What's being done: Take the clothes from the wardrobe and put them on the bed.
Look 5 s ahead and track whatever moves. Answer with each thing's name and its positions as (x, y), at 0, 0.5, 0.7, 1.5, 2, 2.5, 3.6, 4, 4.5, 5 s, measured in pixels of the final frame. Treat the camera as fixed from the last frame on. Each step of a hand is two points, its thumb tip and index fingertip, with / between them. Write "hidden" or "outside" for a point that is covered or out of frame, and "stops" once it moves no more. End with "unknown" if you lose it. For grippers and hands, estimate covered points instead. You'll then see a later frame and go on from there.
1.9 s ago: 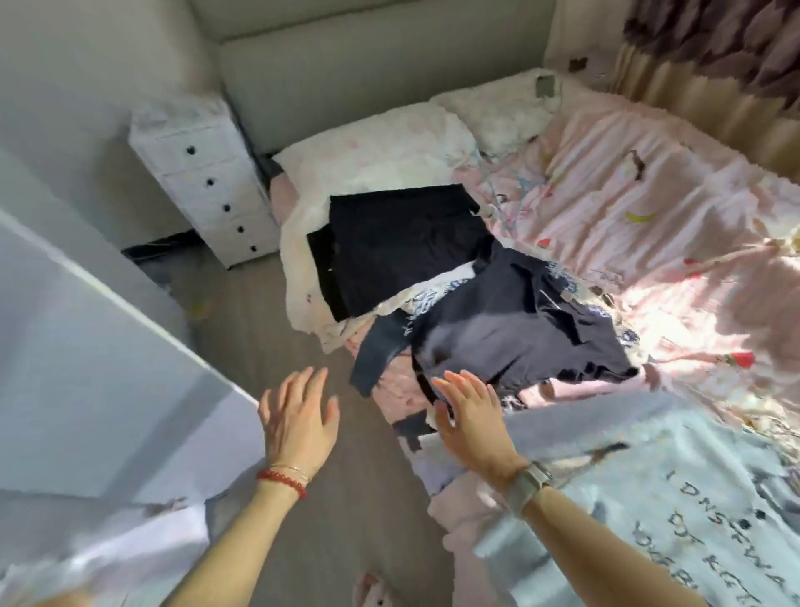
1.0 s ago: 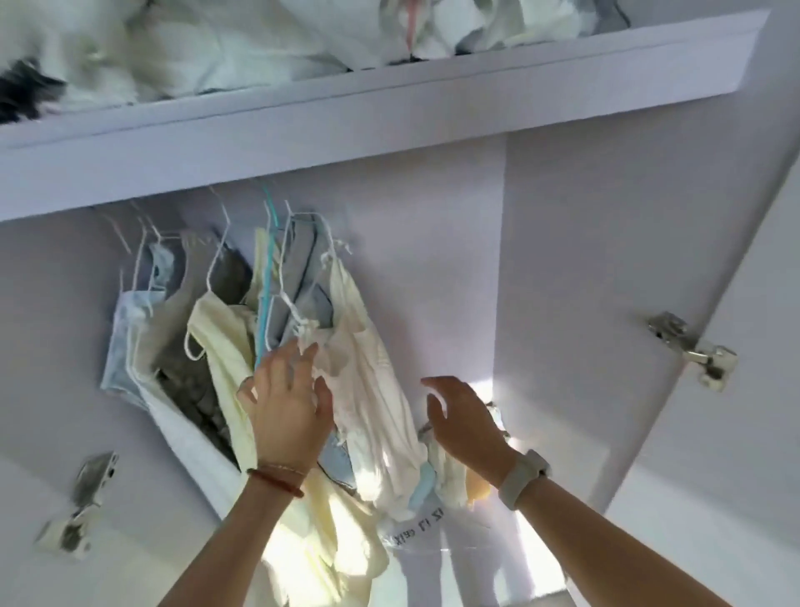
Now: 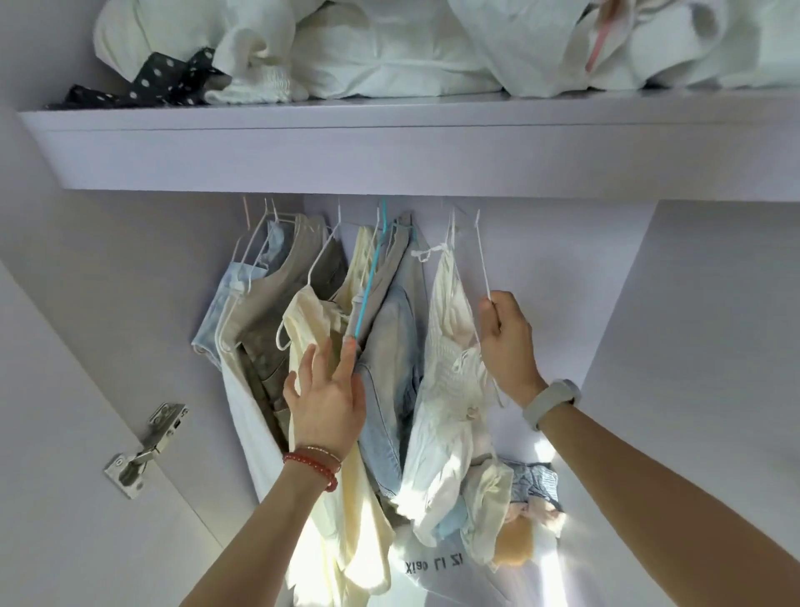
white knit-top dress on a hanger: (444, 400) (509, 563) outside hidden hidden hidden hidden hidden hidden hidden
left hand: (355, 375)/(349, 338) (471, 460)/(458, 412) (552, 502)/(528, 431) unknown
right hand: (488, 302)/(482, 313) (715, 589)/(708, 582) outside unknown

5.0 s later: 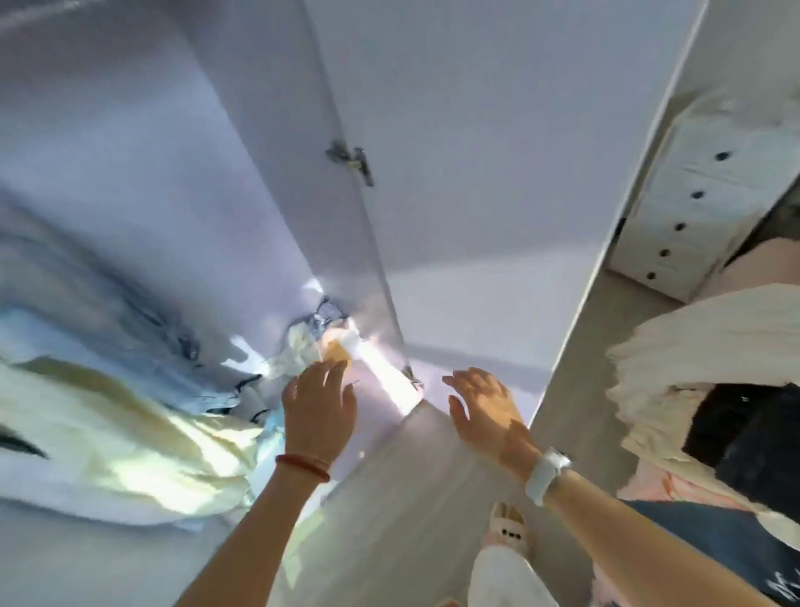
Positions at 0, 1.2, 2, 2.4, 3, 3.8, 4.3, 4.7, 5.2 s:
blue denim skirt on a teal hanger: (94, 319) (86, 298) (259, 390) (413, 464) (574, 531) outside (666, 424) outside (781, 488)
left hand: (347, 387)/(342, 371) outside (96, 310)/(81, 280) (344, 327)/(354, 313) (708, 492)/(709, 499) outside outside unknown
right hand: (450, 390)/(440, 366) outside (214, 308)/(242, 340) (426, 402)/(440, 456) outside/(728, 597) outside outside unknown

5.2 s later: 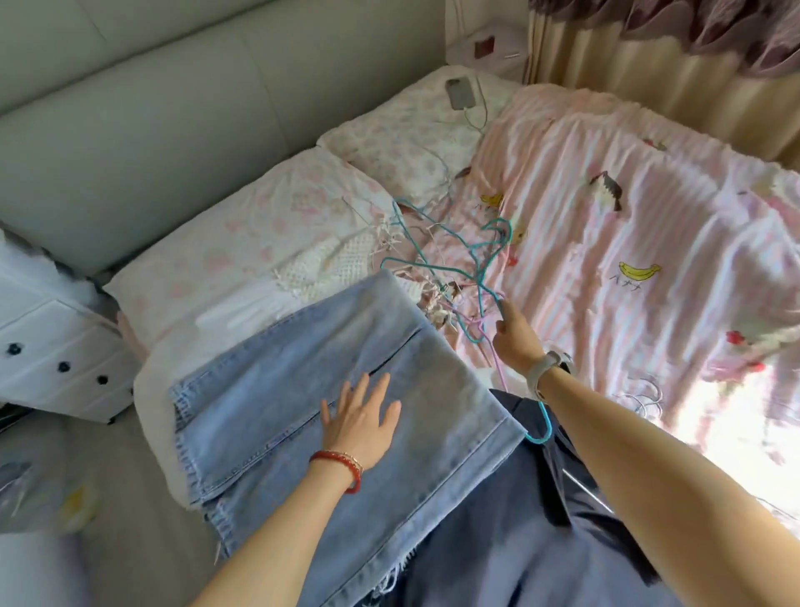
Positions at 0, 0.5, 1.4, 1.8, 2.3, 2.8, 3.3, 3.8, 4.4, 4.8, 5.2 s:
blue denim skirt on a teal hanger: (344, 419) (318, 458) stops
grey printed T-shirt on a hanger: hidden hidden hidden hidden hidden hidden hidden outside outside outside (556, 599)
left hand: (394, 400)/(384, 370) (337, 424)/(328, 390) unknown
right hand: (502, 329)/(495, 301) (460, 356)/(459, 325) unknown

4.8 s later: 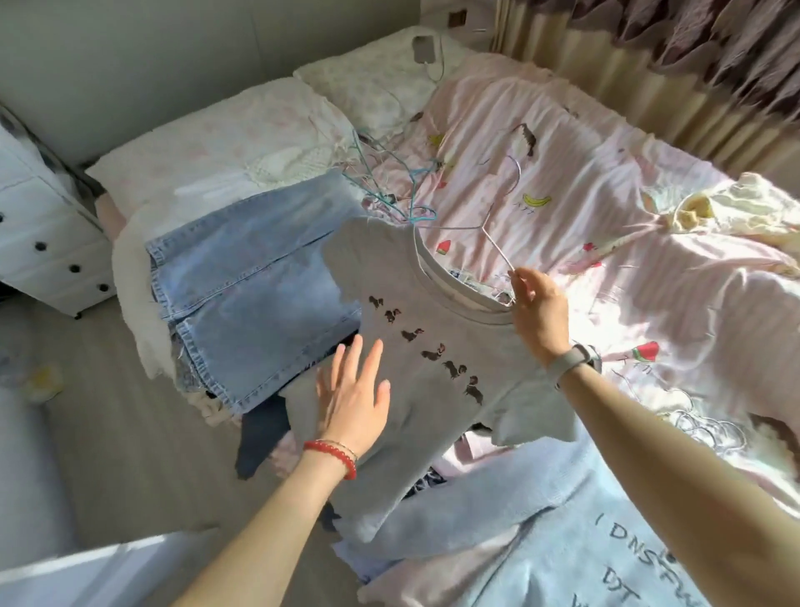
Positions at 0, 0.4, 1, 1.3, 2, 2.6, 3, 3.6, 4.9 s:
grey printed T-shirt on a hanger: (419, 375) (411, 293) stops
left hand: (382, 375)/(376, 335) (394, 374)/(390, 343) outside outside unknown
right hand: (515, 277)/(510, 273) (500, 324)/(504, 303) (187, 538)/(174, 516) outside unknown

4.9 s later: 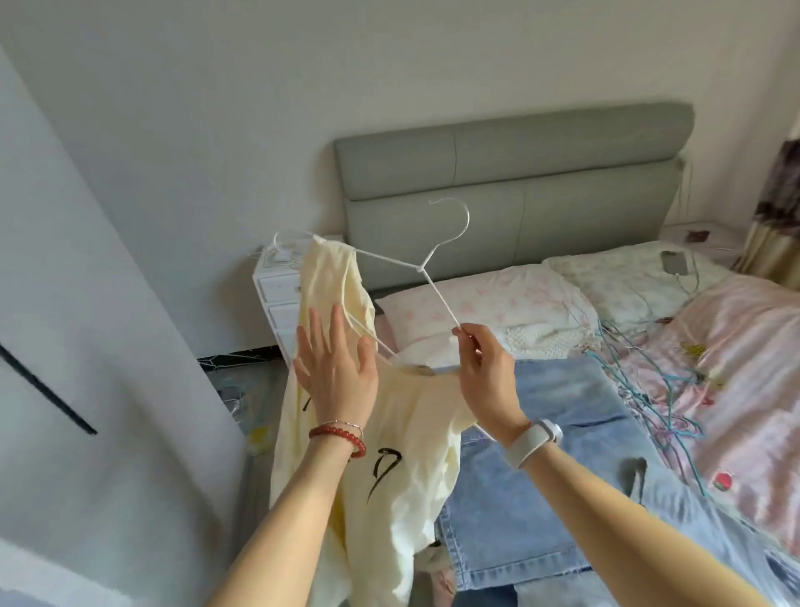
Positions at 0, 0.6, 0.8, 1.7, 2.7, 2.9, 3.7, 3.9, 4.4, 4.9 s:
pale yellow dress with black bows on a hanger: (369, 444) (484, 358) (480, 370) (472, 372) stops
left hand: (362, 337)/(338, 301) (522, 344)/(513, 324) (524, 377)/(516, 359) (465, 407)/(459, 390) unknown
right hand: (464, 334)/(453, 334) (619, 322)/(615, 314) (625, 342)/(618, 338) (529, 388)/(523, 375) unknown

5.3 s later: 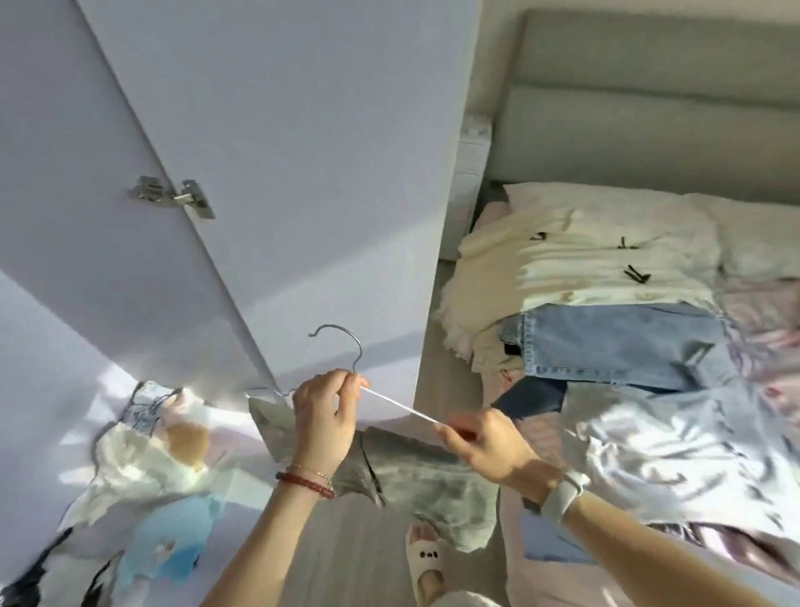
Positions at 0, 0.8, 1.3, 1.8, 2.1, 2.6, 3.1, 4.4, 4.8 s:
camouflage skirt on a hanger: (400, 476) (567, 358) (600, 319) (578, 339) (567, 344) (567, 344) (567, 344) hidden hidden
left hand: (350, 373)/(367, 386) (705, 186)/(705, 208) (767, 246)/(768, 224) (672, 319)/(668, 302) (667, 332)/(662, 318) (611, 286)/(611, 273) (320, 357)/(314, 349) unknown
right hand: (434, 422)/(458, 447) (734, 260)/(723, 263) outside outside/(787, 322) (773, 340)/(784, 337) (692, 293)/(683, 284) (392, 330)/(377, 315) unknown

